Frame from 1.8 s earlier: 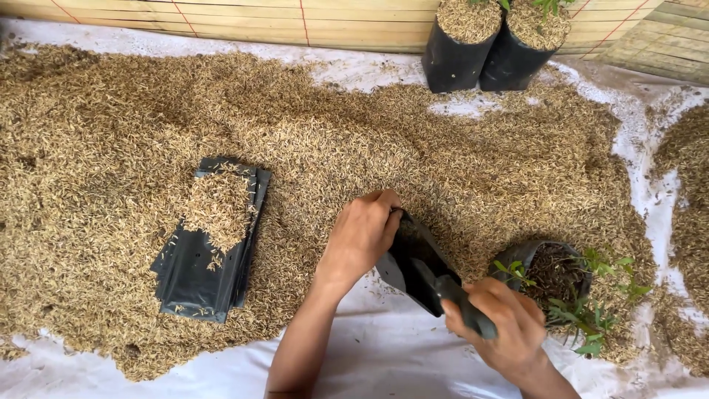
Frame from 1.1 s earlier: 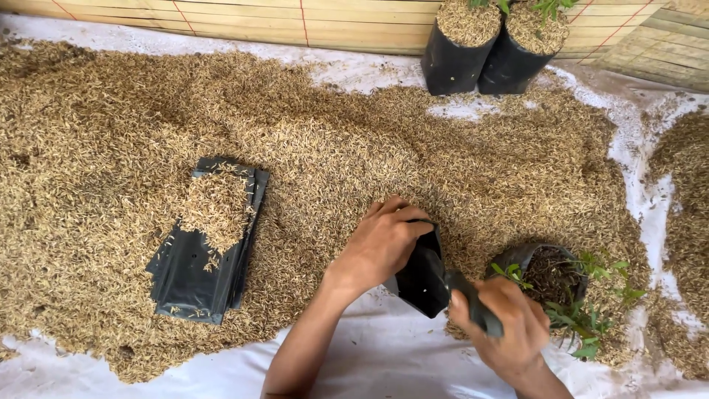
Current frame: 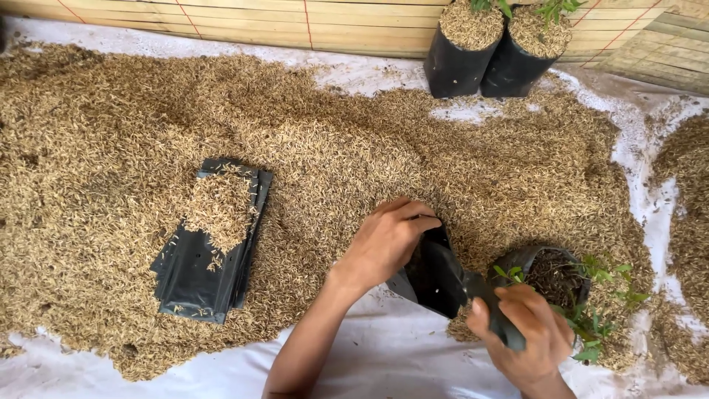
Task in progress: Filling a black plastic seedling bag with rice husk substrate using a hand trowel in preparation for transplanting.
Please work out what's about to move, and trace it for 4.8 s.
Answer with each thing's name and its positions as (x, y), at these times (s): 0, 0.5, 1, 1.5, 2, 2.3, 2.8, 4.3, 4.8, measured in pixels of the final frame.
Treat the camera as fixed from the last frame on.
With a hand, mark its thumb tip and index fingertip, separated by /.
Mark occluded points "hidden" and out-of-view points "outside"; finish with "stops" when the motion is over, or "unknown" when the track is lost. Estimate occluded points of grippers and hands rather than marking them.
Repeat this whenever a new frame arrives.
black hand trowel: (470, 284) (469, 295) (465, 270) (496, 272) (542, 224) (485, 67) (441, 86) (452, 116) (512, 104)
left hand: (413, 237)/(435, 223) (413, 234)/(434, 223) (417, 233)/(434, 221) (409, 220)/(426, 217) (406, 221)/(417, 220) stops
right hand: (466, 292)/(487, 295) (475, 303)/(493, 313) (466, 276)/(493, 277) (512, 299)/(557, 290) (572, 246)/(613, 245) (507, 77)/(513, 61) (453, 104)/(456, 83) (472, 128)/(469, 115) (527, 102)/(534, 94)

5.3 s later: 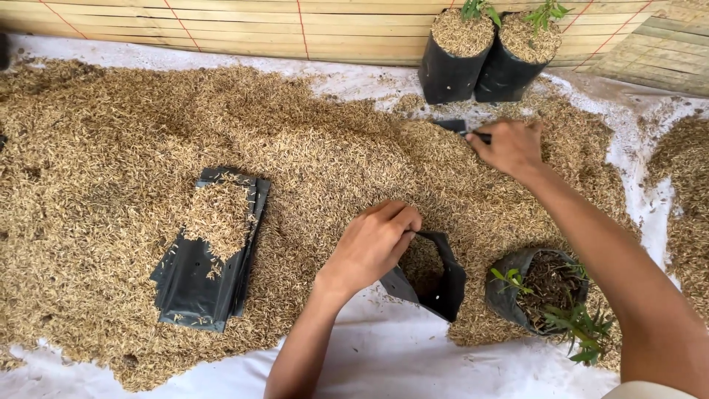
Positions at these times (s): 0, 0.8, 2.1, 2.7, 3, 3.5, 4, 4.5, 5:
black hand trowel: (462, 131) (521, 156) (466, 102) (451, 130) (472, 133) (511, 132) (510, 224) (484, 254) (490, 266)
left hand: (407, 233)/(411, 230) (381, 277)/(387, 286) (390, 278)/(393, 280) (402, 287)/(400, 278) (399, 285)/(399, 278) (389, 283)/(395, 281) (389, 285)/(395, 283) (389, 279)/(400, 280) (400, 235)/(404, 211)
right hand: (473, 137)/(477, 134) (541, 155)/(546, 148) (508, 121)/(485, 92) (475, 131)/(460, 132) (481, 135)/(487, 132) (522, 133)/(531, 130) (538, 220)/(538, 210) (512, 262)/(518, 236) (513, 264)/(571, 266)

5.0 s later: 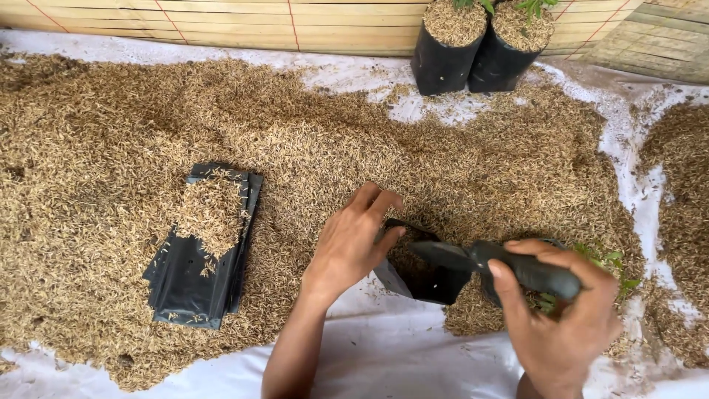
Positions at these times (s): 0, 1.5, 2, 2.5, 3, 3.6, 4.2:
black hand trowel: (479, 256) (455, 257) (430, 264) (444, 275) (442, 275) (436, 251) (555, 256)
open black plastic seedling bag: (422, 264) (407, 262) (406, 262) (406, 263) (408, 263) (407, 262) (413, 262)
left hand: (389, 228)/(393, 204) (391, 212)/(398, 206) (390, 213)/(399, 207) (391, 212)/(399, 206) (392, 214)/(399, 208) (389, 214)/(395, 212) (410, 263)/(402, 255)
right hand: (501, 253)/(558, 253) (475, 285)/(500, 299) (441, 289)/(463, 295) (464, 309)/(493, 317) (458, 295)/(494, 286) (451, 274)/(487, 271) (621, 287)/(671, 298)

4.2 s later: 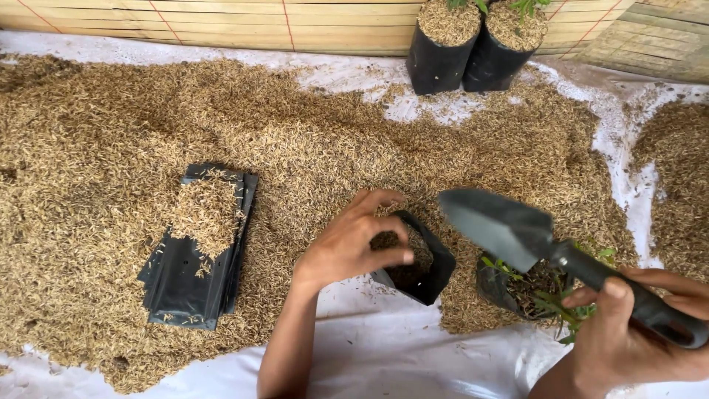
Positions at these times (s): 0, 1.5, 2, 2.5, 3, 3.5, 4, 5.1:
black hand trowel: (554, 250) (413, 274) (410, 244) (470, 212) (434, 282) (453, 198) (418, 324) (421, 219)
open black plastic seedling bag: (413, 257) (336, 232) (337, 231) (338, 230) (337, 228) (340, 233) (333, 228) (352, 227)
left hand: (411, 259)/(403, 250) (315, 241)/(320, 221) (317, 231)/(321, 225) (316, 231)/(321, 223) (314, 234)/(320, 214) (318, 238)/(324, 217) (312, 232)/(317, 212) (328, 223)/(335, 218)
right hand: (619, 279)/(669, 290) (438, 300)/(424, 271) (416, 250)/(419, 236) (476, 235)/(461, 229) (444, 299)/(446, 278) (454, 218)/(455, 206) (440, 339)/(427, 322) (428, 233)/(427, 222)

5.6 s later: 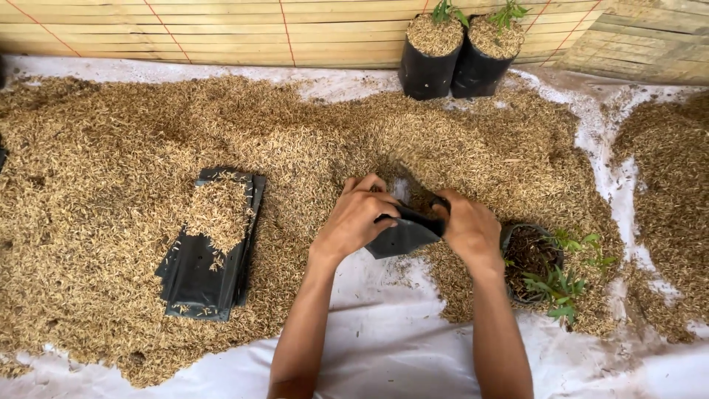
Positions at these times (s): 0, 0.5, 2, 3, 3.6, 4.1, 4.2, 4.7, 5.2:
black hand trowel: (430, 199) (455, 193) (457, 195) (440, 188) (442, 190) (429, 192) stops
open black plastic seedling bag: (401, 229) (410, 217) (408, 211) (408, 211) (408, 206) stops
left hand: (392, 227)/(396, 221) (395, 217)/(393, 211) (375, 229)/(381, 225) (379, 217)/(387, 188) (382, 217)/(398, 183) (382, 196)/(381, 168) (380, 198)/(380, 191) (371, 193)/(373, 189) (388, 207)/(389, 202)
right hand: (434, 214)/(435, 202) (469, 201)/(477, 193) (483, 186)/(524, 177) (456, 205)/(474, 201) (461, 208)/(477, 209) (447, 211)/(458, 212) (456, 215)/(471, 214) (447, 210)/(461, 210) (452, 205)/(466, 201)

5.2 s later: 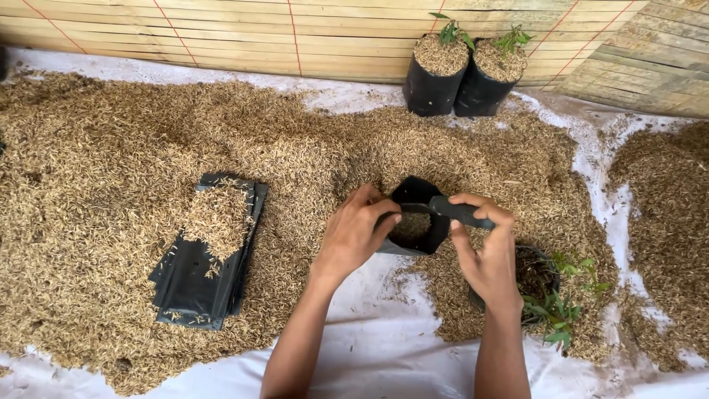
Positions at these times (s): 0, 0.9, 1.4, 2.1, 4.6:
black hand trowel: (438, 205) (461, 207) (467, 207) (515, 186) (447, 190)
left hand: (393, 219)/(394, 214) (376, 216)/(382, 211) (376, 215)/(382, 209) (368, 215)/(379, 206) outside
right hand: (457, 220)/(472, 217) (486, 218)/(509, 217) (490, 217)/(512, 214) (530, 205)/(568, 224) (466, 222)/(473, 208)

